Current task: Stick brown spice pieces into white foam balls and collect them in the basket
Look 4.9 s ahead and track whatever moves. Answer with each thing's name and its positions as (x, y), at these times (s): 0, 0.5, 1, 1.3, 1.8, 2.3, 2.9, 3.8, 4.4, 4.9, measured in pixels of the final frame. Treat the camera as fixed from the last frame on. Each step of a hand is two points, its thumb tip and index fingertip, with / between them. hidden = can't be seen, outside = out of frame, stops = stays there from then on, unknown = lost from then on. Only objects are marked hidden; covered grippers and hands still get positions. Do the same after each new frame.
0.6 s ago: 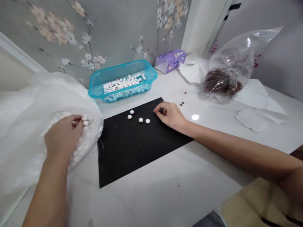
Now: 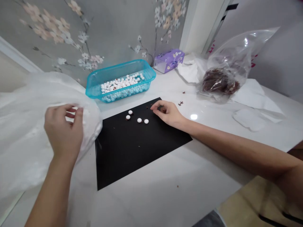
white foam ball: hidden (140, 121) (143, 124) (143, 125) (144, 126) (143, 126) (143, 124) (145, 131) stops
left hand: (82, 110)/(78, 105) (143, 125)/(140, 119) (145, 127)/(144, 122) (146, 128)/(144, 124) (145, 130)/(144, 125) (145, 131)/(144, 126) (144, 129)/(143, 123) (144, 131)/(146, 128) stops
right hand: (154, 112)/(152, 111) (148, 118)/(147, 117) (146, 121)/(151, 119) (146, 122)/(154, 120) (145, 124)/(155, 121) (146, 127)/(156, 122) (145, 128)/(144, 128) (146, 135)/(150, 136) stops

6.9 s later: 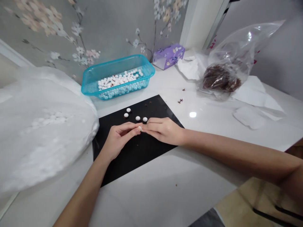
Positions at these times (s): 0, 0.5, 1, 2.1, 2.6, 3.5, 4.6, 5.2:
white foam ball: (140, 129) (139, 126) (140, 126) (142, 130) (138, 124) (130, 115) stops
left hand: (139, 132)/(142, 125) (139, 128)/(140, 122) (140, 126)/(141, 126) (143, 132)/(141, 132) (138, 127)/(137, 127) (80, 121)/(78, 120) (102, 118)/(97, 110) (143, 129)/(140, 121)
right hand: (146, 131)/(140, 131) (144, 129)/(143, 125) (146, 125)/(142, 125) (144, 134)/(146, 134) (152, 110)/(147, 98) (154, 108)/(149, 107) (152, 106)/(152, 106) (142, 121)/(145, 123)

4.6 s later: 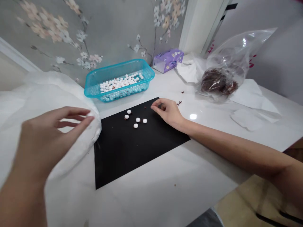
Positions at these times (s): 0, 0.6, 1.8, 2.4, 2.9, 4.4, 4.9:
left hand: (105, 119)/(100, 112) (144, 130)/(141, 122) (142, 131)/(140, 125) (141, 134)/(140, 127) (138, 124)/(141, 127) (76, 128)/(71, 127) (78, 123)/(69, 125)
right hand: (152, 107)/(152, 108) (143, 121)/(145, 124) (143, 126)/(145, 125) (142, 130)/(147, 128) (143, 122)/(146, 121) (155, 111)/(149, 113) (151, 114)/(149, 115)

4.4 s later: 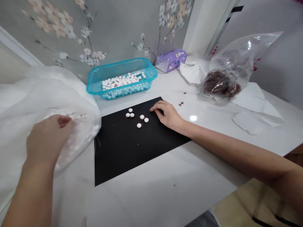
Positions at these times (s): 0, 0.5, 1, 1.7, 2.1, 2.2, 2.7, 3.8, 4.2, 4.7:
white foam ball: (139, 125) (139, 125) (139, 125) (139, 125) (139, 125) (139, 125) (139, 125) (139, 125) (139, 125) (144, 121)
white foam ball: hidden hidden (138, 123) (141, 127) (142, 129) (142, 130) (142, 129) (127, 121) (130, 126) (124, 122)
left hand: (76, 124)/(71, 123) (79, 119)/(70, 121) (138, 125)/(137, 121) (143, 130)/(141, 126) (144, 132)/(141, 128) (144, 132)/(141, 129) (143, 132)/(141, 130) (125, 120)/(130, 119) (128, 122)/(132, 123) (122, 120)/(127, 118)
right hand: (156, 110)/(150, 112) (153, 113)/(150, 115) (147, 114)/(148, 115) (143, 126)/(145, 126) (142, 127)/(142, 128) (143, 128)/(142, 128) (144, 129)/(143, 128) (146, 119)/(147, 117) (145, 128)/(134, 123) (143, 124)/(142, 123)

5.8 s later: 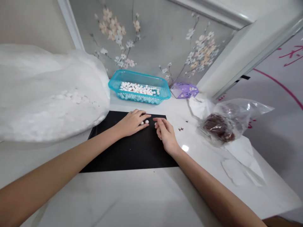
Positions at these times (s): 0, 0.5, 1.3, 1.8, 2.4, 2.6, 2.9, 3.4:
left hand: (149, 125)/(150, 117) (144, 111)/(142, 115) (119, 107)/(120, 108) (131, 115)/(126, 119) (144, 122)/(140, 121) (145, 125)/(142, 123) (150, 117)/(148, 120) (157, 128)/(156, 133)
right hand: (158, 119)/(153, 120) (173, 115)/(167, 121) (166, 119)/(167, 117) (176, 122)/(176, 120) (167, 122)/(163, 118) (166, 121)/(163, 117) (160, 121)/(161, 117) (153, 131)/(150, 126)

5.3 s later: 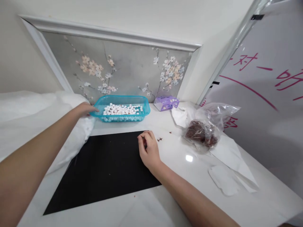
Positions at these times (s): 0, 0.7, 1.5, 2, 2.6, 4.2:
turquoise plastic basket: (120, 108) (123, 99) (127, 104) (128, 104) (125, 107) (119, 106)
clear bag of brown spice: (206, 128) (206, 128) (206, 128) (206, 128) (206, 128) (197, 134)
left hand: (102, 110)/(97, 110) (99, 100)/(96, 99) (104, 111)/(100, 108) (104, 111)/(100, 109) (106, 109)/(108, 112) (113, 151)/(116, 141)
right hand: (141, 137)/(138, 140) (141, 137)/(139, 140) (142, 137)/(139, 141) (141, 137)/(139, 141) (142, 136)/(140, 140) (223, 95)/(220, 115)

